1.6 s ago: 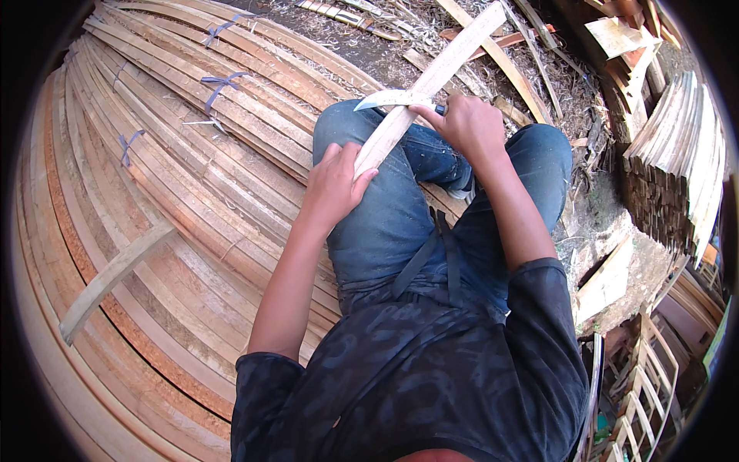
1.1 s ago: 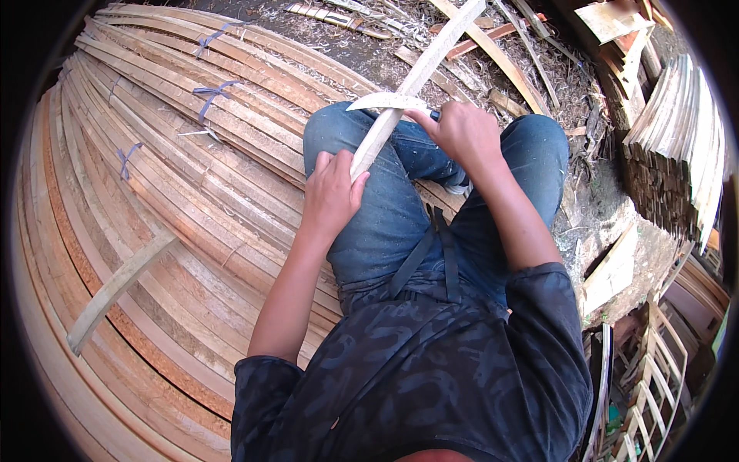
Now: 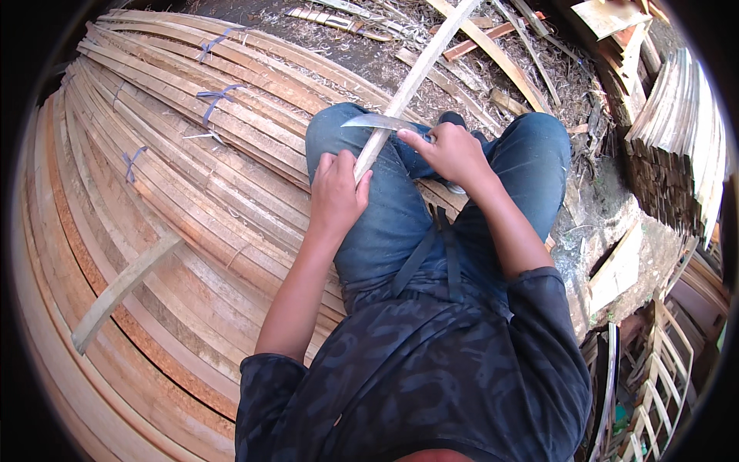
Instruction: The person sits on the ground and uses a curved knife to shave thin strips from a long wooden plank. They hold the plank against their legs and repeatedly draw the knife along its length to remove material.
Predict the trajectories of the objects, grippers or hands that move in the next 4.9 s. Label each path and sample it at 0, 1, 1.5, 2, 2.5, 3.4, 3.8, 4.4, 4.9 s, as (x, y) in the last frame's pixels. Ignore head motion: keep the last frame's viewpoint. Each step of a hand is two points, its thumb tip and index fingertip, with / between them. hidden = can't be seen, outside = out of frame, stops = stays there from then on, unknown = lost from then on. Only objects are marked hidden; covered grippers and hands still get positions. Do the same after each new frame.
long pale wooden plank: (382, 133) (383, 130) (386, 129) (380, 139) (376, 138) (403, 141) (410, 162) (415, 160) (422, 152)
curved knife with dark handle: (395, 124) (401, 117) (419, 100) (397, 118) (399, 121) (537, 126) (528, 136) (506, 123) (567, 102)
left hand: (370, 174)/(354, 168) (368, 173)/(365, 159) (371, 171)/(367, 161) (374, 169)/(366, 161) (368, 170)/(361, 162) (381, 177)/(380, 148) (397, 189)/(392, 154) (399, 183)/(396, 159) (397, 184)/(393, 161)
right hand: (400, 135)/(440, 156) (413, 124)/(443, 135) (424, 113)/(457, 124) (402, 130)/(442, 131) (403, 132)/(424, 136) (539, 141)/(497, 154) (527, 146)/(520, 162) (507, 136)/(523, 144) (571, 116)/(582, 135)

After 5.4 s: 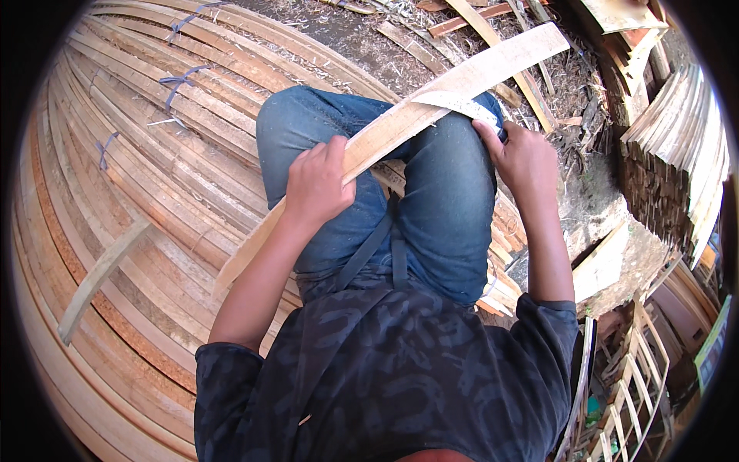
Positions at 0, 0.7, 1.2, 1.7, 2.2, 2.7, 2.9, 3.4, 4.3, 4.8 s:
curved knife with dark handle: (469, 109) (490, 95) (488, 83) (552, 97) (472, 102) (601, 97) (529, 98) (587, 77) (598, 73) (521, 101)
right hand: (475, 123)/(508, 145) (493, 111)/(526, 137) (492, 98)/(529, 125) (557, 113)/(567, 143) (475, 117)/(518, 139) (602, 116)/(609, 149) (527, 112)/(545, 145) (584, 90)/(598, 127) (598, 90)/(610, 122) (523, 116)/(545, 146)

